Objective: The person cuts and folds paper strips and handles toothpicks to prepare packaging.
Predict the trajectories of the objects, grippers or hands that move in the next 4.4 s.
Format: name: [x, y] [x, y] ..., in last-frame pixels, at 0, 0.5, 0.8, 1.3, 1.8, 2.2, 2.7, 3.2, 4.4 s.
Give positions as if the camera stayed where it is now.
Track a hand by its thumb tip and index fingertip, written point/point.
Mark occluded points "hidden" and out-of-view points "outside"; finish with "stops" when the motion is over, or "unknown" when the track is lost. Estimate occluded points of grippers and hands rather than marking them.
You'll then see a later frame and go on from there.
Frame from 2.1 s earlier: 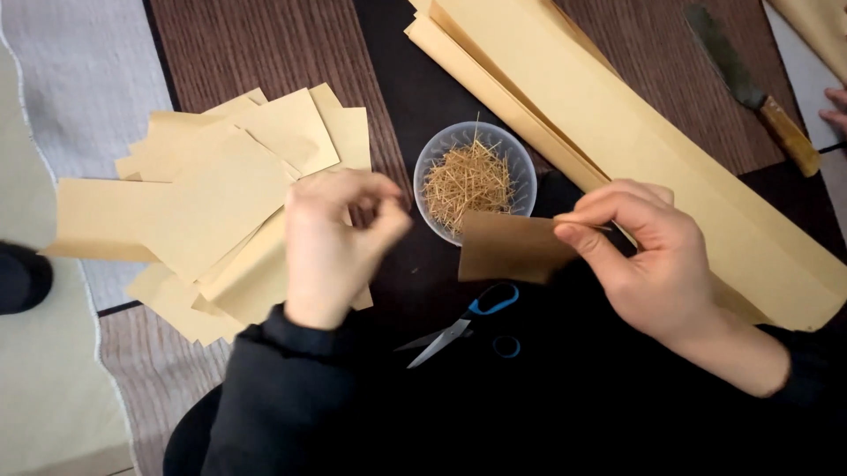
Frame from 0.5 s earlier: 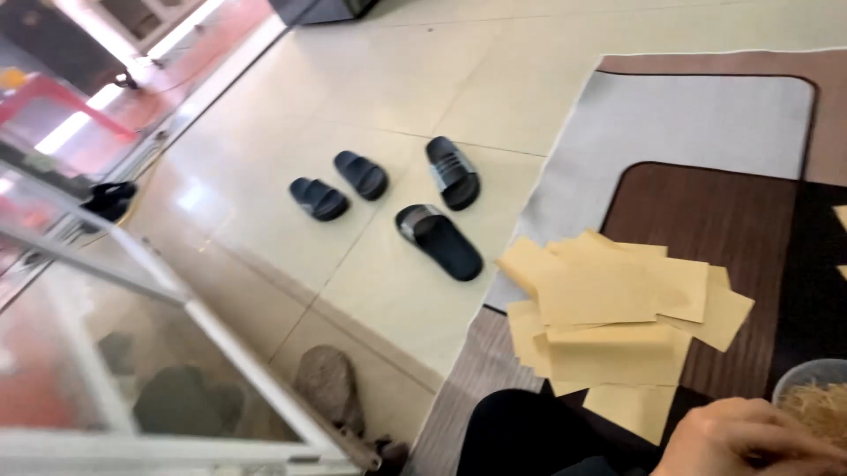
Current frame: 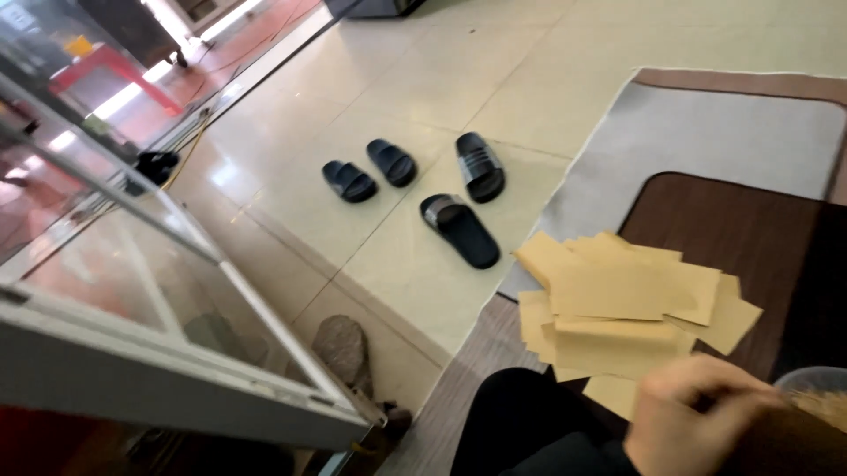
small brown paper piece: [783, 443] outside [841, 425] outside outside outside [816, 475] [776, 428] [814, 468]
left hand: [775, 405]/[764, 404] outside [817, 361]/[822, 356] [825, 430]/[829, 430] [796, 397]/[798, 393] [831, 451]/[836, 449] [804, 428]/[811, 427] [777, 394]/[782, 389] [805, 421]/[820, 419]

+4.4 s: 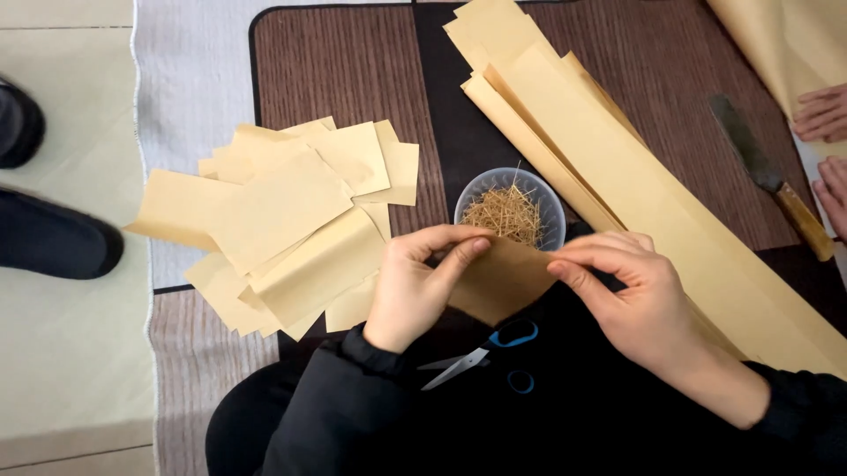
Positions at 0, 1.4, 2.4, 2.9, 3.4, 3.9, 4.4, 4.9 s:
small brown paper piece: [500, 280] [504, 296] [462, 257] [512, 307] [511, 311] [500, 299] [520, 314] [514, 307]
left hand: [481, 245]/[488, 234] [498, 266]/[497, 258] [456, 254]/[455, 246] [511, 281]/[511, 274] [510, 284]/[510, 276] [491, 269]/[489, 261] [517, 294]/[516, 284] [510, 286]/[508, 279]
right hand: [554, 269]/[556, 257] [561, 280]/[571, 275] [568, 281]/[576, 269] [557, 292]/[566, 286] [556, 288]/[563, 274] [554, 289]/[562, 286] [549, 293]/[555, 287] [547, 295]/[556, 291]

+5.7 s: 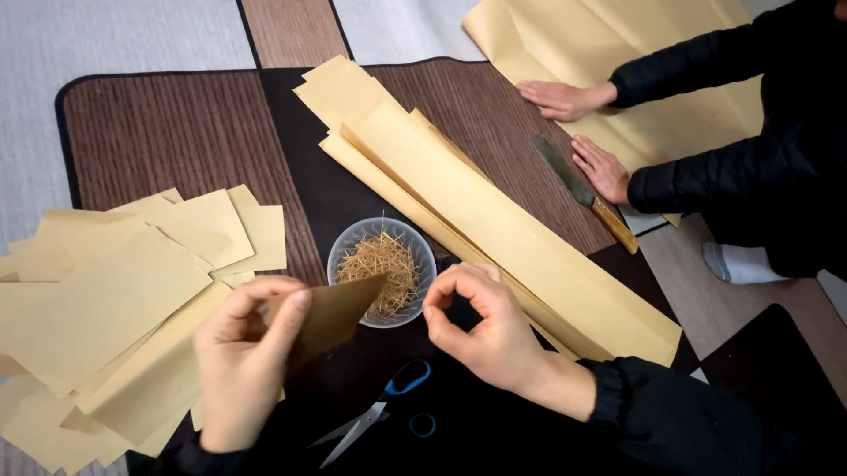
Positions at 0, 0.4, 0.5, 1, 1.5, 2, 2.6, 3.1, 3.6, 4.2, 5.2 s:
small brown paper piece: [328, 317] [388, 329] [388, 330] [415, 340] [386, 346] [344, 325] [405, 349] [356, 336] [418, 355] [379, 329] [409, 339]
left hand: [304, 301]/[303, 290] [378, 323]/[375, 316] [378, 323]/[374, 315] [412, 333]/[408, 327] [381, 322]/[377, 313] [331, 302]/[330, 293] [406, 331]/[404, 322] [325, 292]/[330, 287] [415, 321]/[415, 316] [372, 301]/[375, 296] [402, 323]/[401, 321]
right hand: [429, 315]/[436, 312] [430, 311]/[434, 294] [431, 311]/[434, 294] [426, 329]/[434, 321] [435, 332]/[442, 326] [437, 328]/[445, 322] [421, 333]/[428, 322] [439, 328]/[446, 322] [436, 322]/[441, 315] [440, 319]/[445, 308] [431, 330]/[437, 323]

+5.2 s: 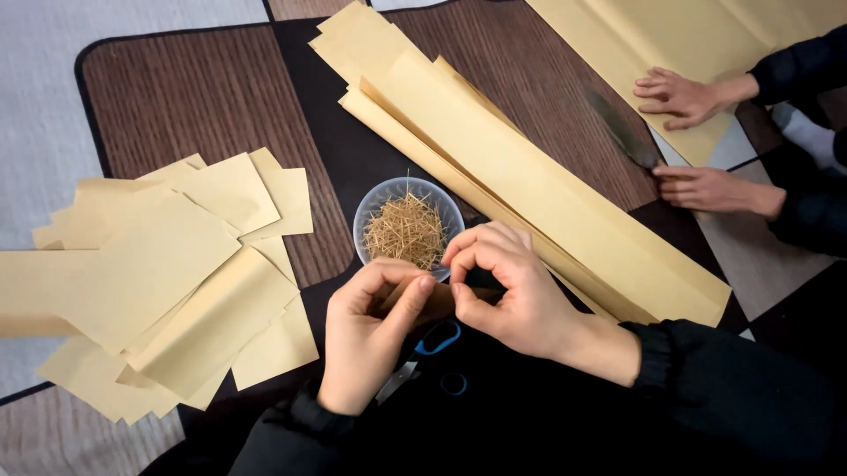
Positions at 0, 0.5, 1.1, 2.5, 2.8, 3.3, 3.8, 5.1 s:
small brown paper piece: [434, 301] [409, 305] [410, 288] [428, 299] [352, 266] [421, 299] [400, 288] [429, 313]
left hand: [427, 286]/[425, 284] [391, 268]/[389, 265] [397, 273]/[397, 271] [417, 276]/[416, 271] [323, 244]/[325, 241] [406, 273]/[403, 269] [382, 271]/[381, 265] [418, 288]/[417, 284]
right hand: [457, 293]/[464, 285] [458, 293]/[465, 289] [456, 283]/[460, 266] [462, 288]/[467, 281] [472, 281]/[477, 276] [461, 296]/[471, 288] [451, 291]/[464, 277] [440, 299]/[451, 286]

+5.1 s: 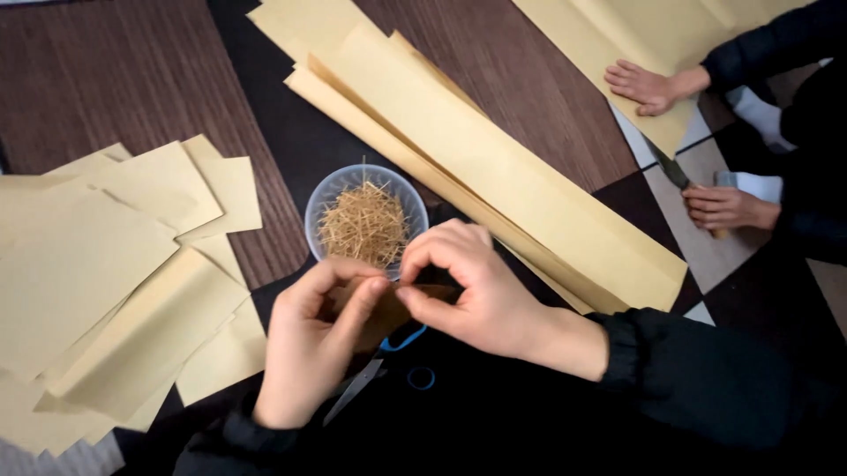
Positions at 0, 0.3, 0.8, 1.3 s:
small brown paper piece: [392, 312] [376, 308] [387, 315] [328, 270]
left hand: [379, 285]/[378, 280] [363, 279]/[361, 273] [370, 283]/[368, 278] [281, 257]/[282, 249]
right hand: [403, 296]/[414, 282] [398, 304]/[408, 289] [403, 295]/[411, 282] [416, 277]/[419, 260]

